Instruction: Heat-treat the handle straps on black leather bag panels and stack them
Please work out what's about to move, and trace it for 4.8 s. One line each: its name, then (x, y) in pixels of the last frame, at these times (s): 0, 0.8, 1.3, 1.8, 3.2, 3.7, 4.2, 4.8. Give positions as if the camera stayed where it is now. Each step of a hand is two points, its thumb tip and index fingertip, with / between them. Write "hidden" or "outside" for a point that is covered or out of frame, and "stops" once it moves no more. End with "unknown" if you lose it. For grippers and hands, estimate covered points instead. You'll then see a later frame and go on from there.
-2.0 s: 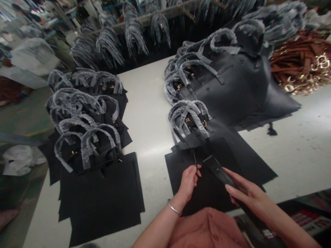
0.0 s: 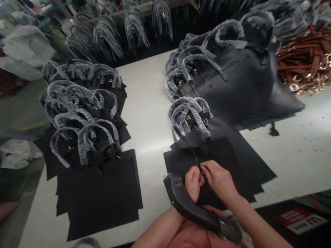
pink thread snips: hidden hidden hidden hidden outside outside (299, 198) (218, 181)
black leather bag panel with wrapped handles: (202, 171) (201, 171) (201, 170) (200, 170) hidden (216, 171) (223, 174) (210, 173)
right hand: (204, 167)/(201, 169) (203, 165)/(200, 169) (205, 161)/(204, 166) (203, 167)/(199, 169) outside unknown

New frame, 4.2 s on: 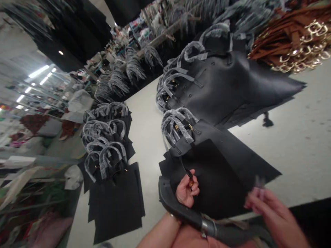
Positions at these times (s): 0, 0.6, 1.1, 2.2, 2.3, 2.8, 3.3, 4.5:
black heat gun with hose: (176, 207) (176, 207) (176, 207) (176, 207) (176, 207) (176, 207) (181, 206) (197, 188)
pink thread snips: (258, 189) (191, 178) (192, 178) (239, 172) (263, 170) outside outside outside
black leather bag panel with wrapped handles: (204, 176) (192, 176) (193, 176) (194, 177) (194, 175) (197, 174) (196, 178) (187, 180)
right hand: (237, 191)/(234, 199) (191, 185)/(192, 174) (192, 183)/(194, 174) (230, 172)/(236, 166) (255, 169)/(261, 165) outside (194, 228)/(184, 197) (201, 195)/(207, 176)

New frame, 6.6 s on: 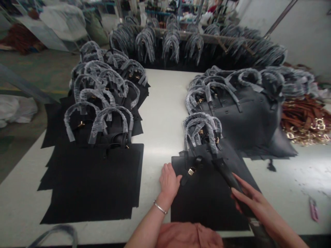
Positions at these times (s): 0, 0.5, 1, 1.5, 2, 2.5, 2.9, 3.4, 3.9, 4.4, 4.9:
black heat gun with hose: (232, 182) (238, 183) (271, 202) (285, 214) (242, 199) (239, 191) (229, 191) (218, 188) (206, 183) (216, 169) (290, 222)
black leather bag panel with wrapped handles: (207, 189) (208, 189) (192, 188) (215, 194) (205, 188) stops
left hand: (178, 175)/(173, 166) (180, 175)/(177, 173) (188, 161)/(187, 157) (239, 185)/(236, 182) (209, 197)/(213, 189) (210, 196)/(213, 188) (210, 197)/(212, 187) (209, 200)/(212, 195) (206, 201)/(208, 198) (207, 199)/(213, 194) (217, 232)/(222, 207)
right hand: (232, 187)/(233, 175) (234, 179)/(233, 170) (266, 201)/(268, 192) (280, 216)/(279, 204) (241, 197)/(235, 187) (239, 190)/(234, 181) (231, 191)/(225, 180) (222, 194)/(215, 181) (205, 186)/(200, 173) (219, 180)/(216, 164) (285, 221)/(286, 211)

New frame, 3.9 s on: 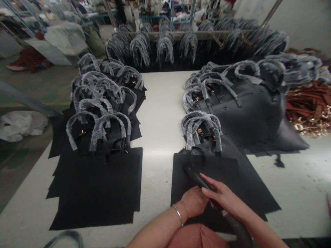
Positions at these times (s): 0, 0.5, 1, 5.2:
black heat gun with hose: (204, 185) (213, 170) (295, 224) hidden
black leather bag panel with wrapped handles: (207, 189) (207, 189) (207, 189) (115, 201)
left hand: (208, 203)/(210, 200) (208, 201)/(214, 196) (220, 236)/(224, 209) (129, 168)/(124, 163)
right hand: (202, 188)/(199, 174) (215, 181)/(214, 164) (291, 223)/(294, 211) unknown

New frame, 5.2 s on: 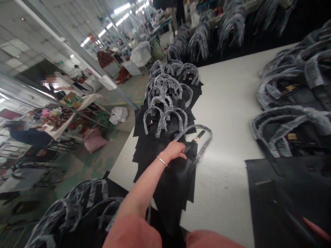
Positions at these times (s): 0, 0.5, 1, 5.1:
black leather bag panel with wrapped handles: (173, 183) (172, 192) (202, 199) (153, 144)
left hand: (186, 158)/(182, 152) (190, 169)/(190, 167) (222, 173)/(213, 168) (172, 158)/(176, 147)

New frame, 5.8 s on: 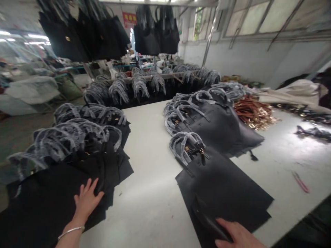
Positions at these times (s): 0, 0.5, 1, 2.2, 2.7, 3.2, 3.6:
black heat gun with hose: (211, 224) (237, 208) (256, 204) (239, 176) (243, 169) (246, 174) (244, 174)
black leather bag panel with wrapped handles: (49, 203) (71, 196) stops
left hand: (96, 190)/(94, 180) (169, 183)/(170, 174) (229, 215)/(226, 197) (227, 203)/(224, 191) (223, 196)/(223, 189) (218, 175)/(215, 168) (216, 170)/(218, 169)
right hand: (220, 241)/(216, 220) (239, 218)/(234, 200) (257, 208)/(254, 196) (235, 171)/(228, 170) (237, 164)/(233, 159) (236, 166)/(231, 164) (238, 169)/(233, 164)

